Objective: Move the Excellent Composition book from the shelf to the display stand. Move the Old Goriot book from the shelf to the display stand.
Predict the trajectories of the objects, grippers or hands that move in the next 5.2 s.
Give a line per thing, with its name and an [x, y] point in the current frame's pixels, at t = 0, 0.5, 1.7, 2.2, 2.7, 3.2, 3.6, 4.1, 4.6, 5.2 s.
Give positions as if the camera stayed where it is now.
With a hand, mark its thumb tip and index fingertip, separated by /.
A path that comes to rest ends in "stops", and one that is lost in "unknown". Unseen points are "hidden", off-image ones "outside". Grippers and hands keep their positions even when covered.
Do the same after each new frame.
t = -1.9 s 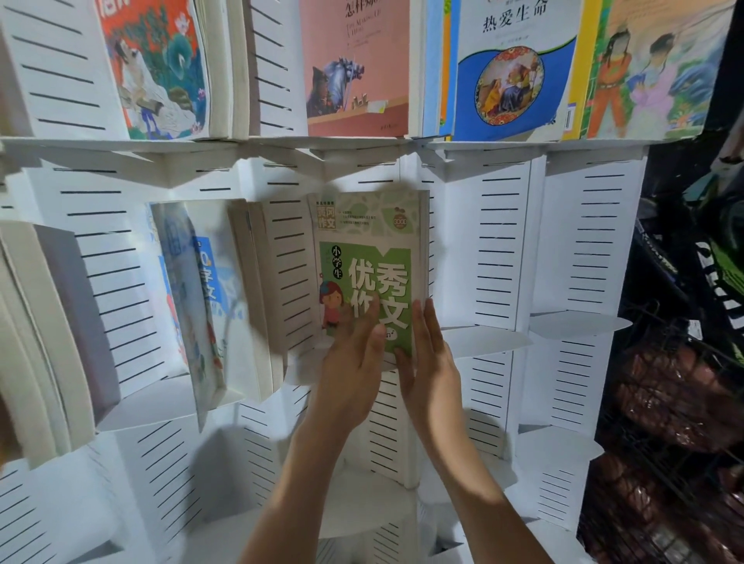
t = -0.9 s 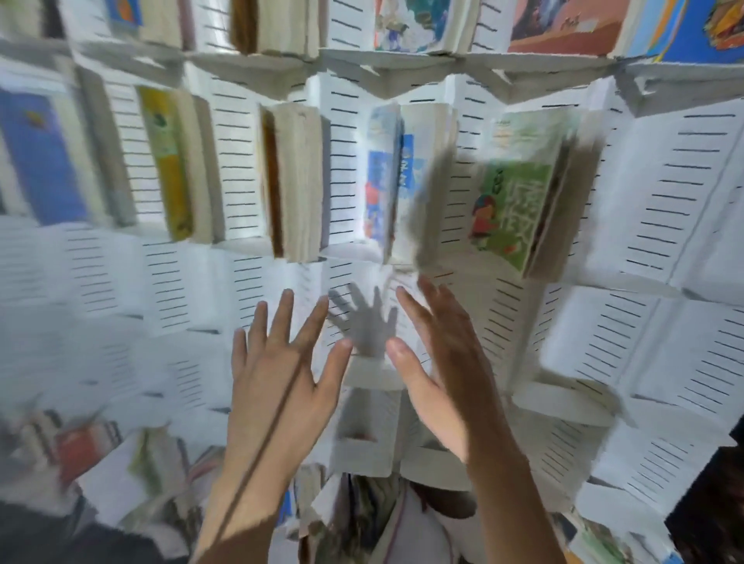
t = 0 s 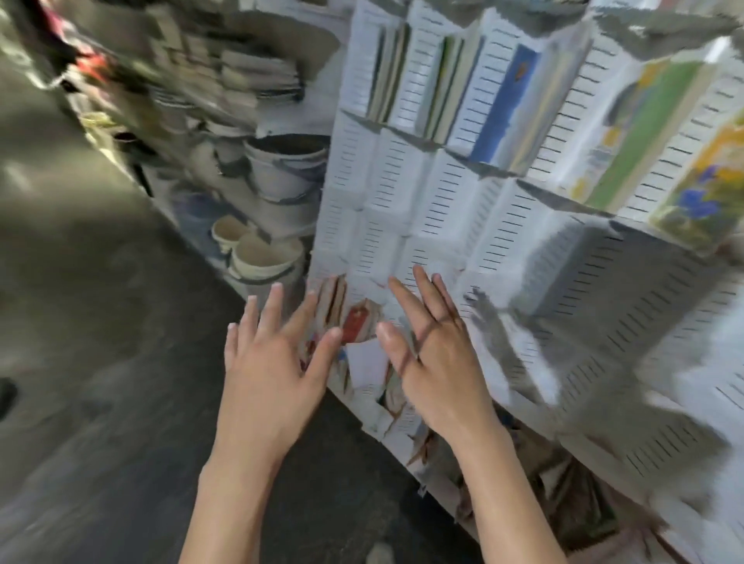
left hand: [333, 327]/[315, 283] [149, 201]/[138, 188] outside/[5, 85] [28, 49]/[29, 50] [27, 45]/[31, 49] [31, 32]/[46, 39] [73, 31]/[89, 36] [126, 32]/[139, 35] [162, 52]/[169, 41] [158, 50]/[165, 42]
right hand: [385, 319]/[390, 271] [191, 198]/[203, 178] [30, 89]/[56, 87] [51, 58]/[68, 55] [44, 47]/[62, 49] [48, 37]/[67, 36] [89, 36]/[112, 39] [136, 38]/[155, 38] [167, 58]/[170, 43] [163, 56]/[167, 44]

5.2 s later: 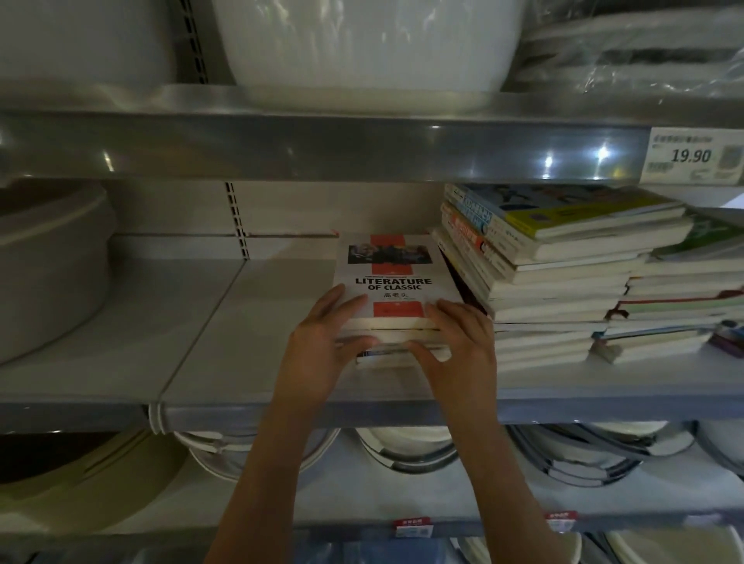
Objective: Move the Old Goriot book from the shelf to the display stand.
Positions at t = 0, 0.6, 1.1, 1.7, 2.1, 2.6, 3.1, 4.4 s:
white and red Old Goriot book: [393, 280] [384, 292] [376, 313] [365, 356] [400, 411] outside hidden hidden
left hand: [374, 338]/[361, 296] [356, 312]/[339, 285] [349, 359]/[343, 318] [341, 427]/[319, 357] [368, 509]/[335, 418] outside unknown
right hand: [409, 346]/[431, 307] [403, 320]/[428, 300] [396, 359]/[429, 321] [375, 426]/[421, 371] [404, 514]/[464, 441] outside unknown

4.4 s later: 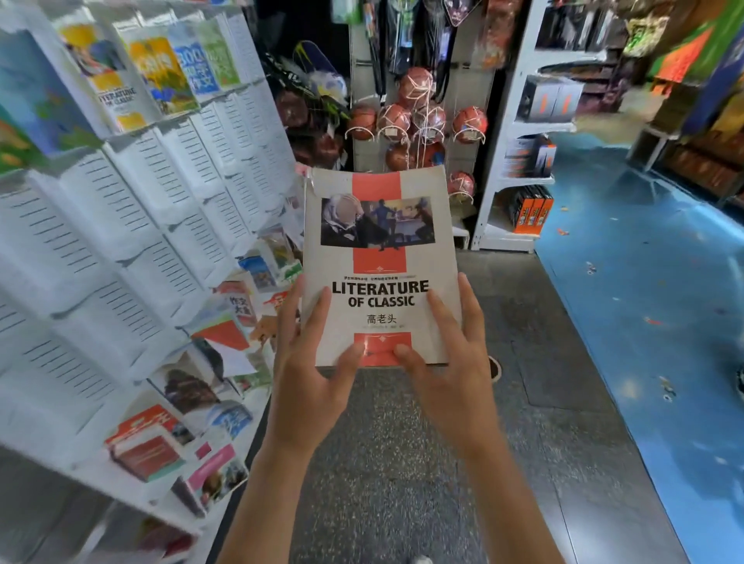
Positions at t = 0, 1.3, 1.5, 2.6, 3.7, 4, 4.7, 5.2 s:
white and red Old Goriot book: [379, 267] [365, 96] [362, 96] [319, 78] [260, 49] [251, 48] [240, 50] [238, 51]
left hand: [358, 337]/[325, 285] [359, 126]/[345, 114] [358, 122]/[344, 111] [319, 100]/[307, 88] [268, 62]/[253, 56] [261, 65]/[244, 56] [250, 66]/[238, 61] [251, 60]/[240, 59]
right hand: [394, 347]/[424, 288] [374, 129]/[382, 108] [370, 124]/[377, 105] [330, 97]/[329, 82] [274, 69]/[272, 55] [266, 65]/[263, 56] [254, 71]/[255, 55] [252, 71]/[250, 55]

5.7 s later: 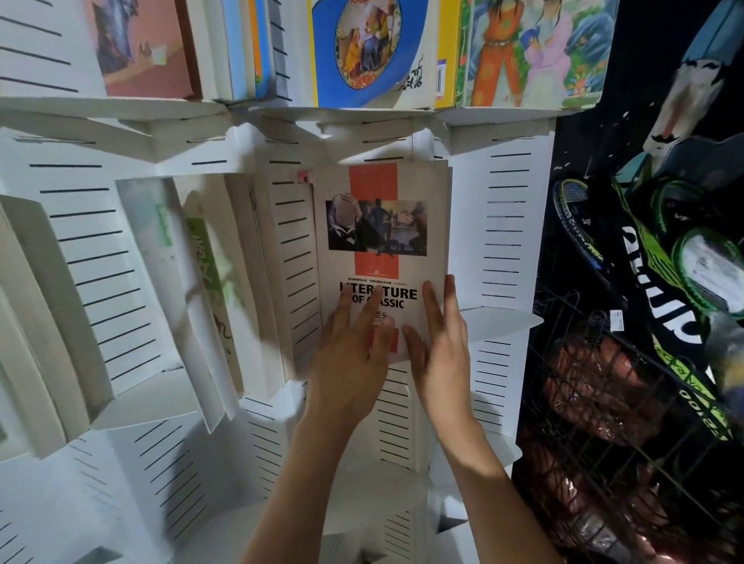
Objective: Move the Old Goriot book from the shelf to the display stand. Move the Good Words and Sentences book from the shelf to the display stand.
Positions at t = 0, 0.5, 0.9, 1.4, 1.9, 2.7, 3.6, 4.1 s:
left hand: [385, 315]/[377, 284] [386, 316]/[376, 286] [397, 376]/[365, 321] outside/[172, 486] unknown
right hand: [409, 322]/[428, 280] [407, 333]/[431, 286] [426, 371]/[438, 316] outside/[308, 445] unknown

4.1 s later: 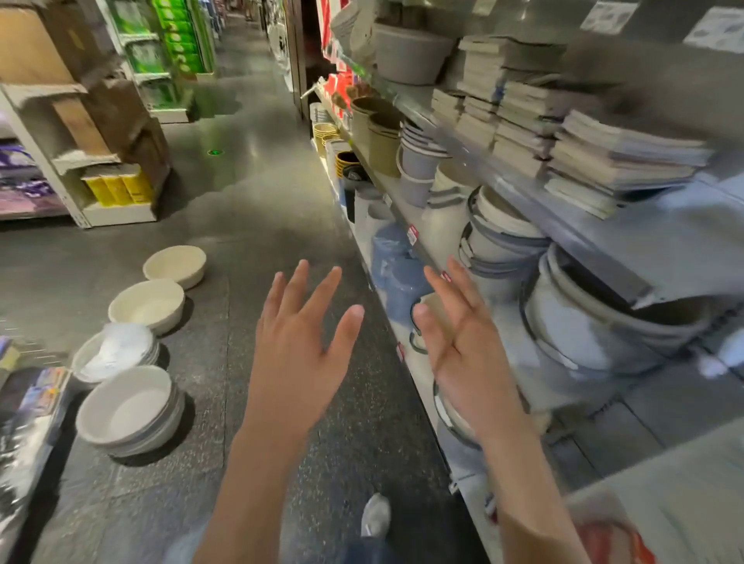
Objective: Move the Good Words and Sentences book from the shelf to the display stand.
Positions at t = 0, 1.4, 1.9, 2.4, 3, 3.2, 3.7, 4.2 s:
green Good Words and Sentences book: [450, 95] [450, 95] [450, 95] [450, 95] [460, 89] [456, 89] [439, 87] [427, 90]
left hand: [356, 305]/[337, 264] [356, 79]/[361, 82] [401, 74]/[408, 76] [430, 80]/[437, 81] [446, 95]/[455, 90] [442, 94]/[450, 87] [428, 85]/[432, 84] [411, 93]/[424, 84]
right hand: [420, 299]/[424, 264] [373, 87]/[387, 86] [414, 80]/[431, 82] [438, 96]/[455, 88] [445, 98]/[461, 100] [441, 102]/[457, 98] [435, 95]/[448, 95] [414, 102]/[430, 96]

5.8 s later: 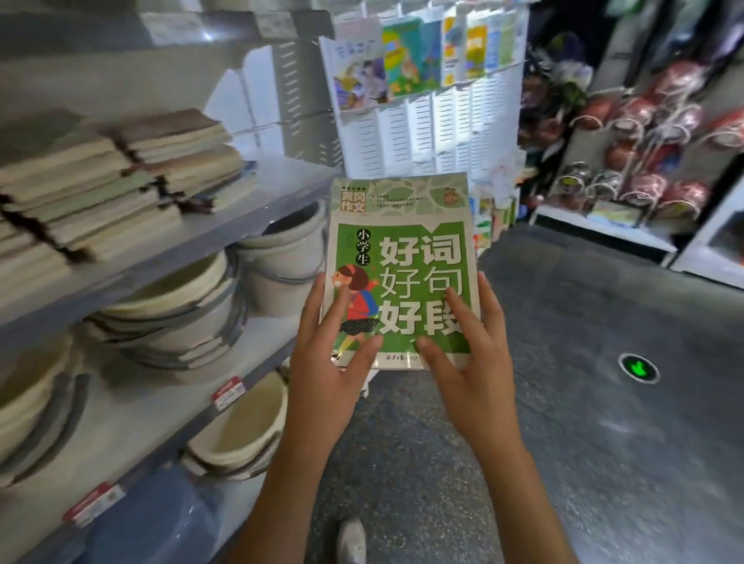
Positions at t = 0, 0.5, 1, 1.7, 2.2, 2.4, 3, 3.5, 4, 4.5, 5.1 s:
green Good Words and Sentences book: [400, 273] [503, 174] [557, 154] [601, 104] [591, 82] [589, 73] [595, 66] [582, 66] [564, 46] [546, 45] [529, 42]
left hand: [378, 335]/[348, 280] [482, 205]/[465, 171] [537, 173]/[526, 155] [590, 120]/[578, 105] [579, 96]/[573, 83] [578, 86]/[573, 74] [587, 77]/[582, 65] [578, 75]/[572, 64] [562, 53]/[553, 46] [543, 56]/[538, 44] [530, 54]/[527, 40]
right hand: [418, 339]/[444, 283] [504, 219]/[533, 183] [554, 189]/[580, 165] [604, 123]/[618, 108] [592, 99]/[605, 84] [590, 90]/[602, 77] [597, 79]/[607, 67] [586, 78]/[592, 68] [568, 58]/[574, 47] [553, 53]/[557, 43] [536, 52]/[540, 42]

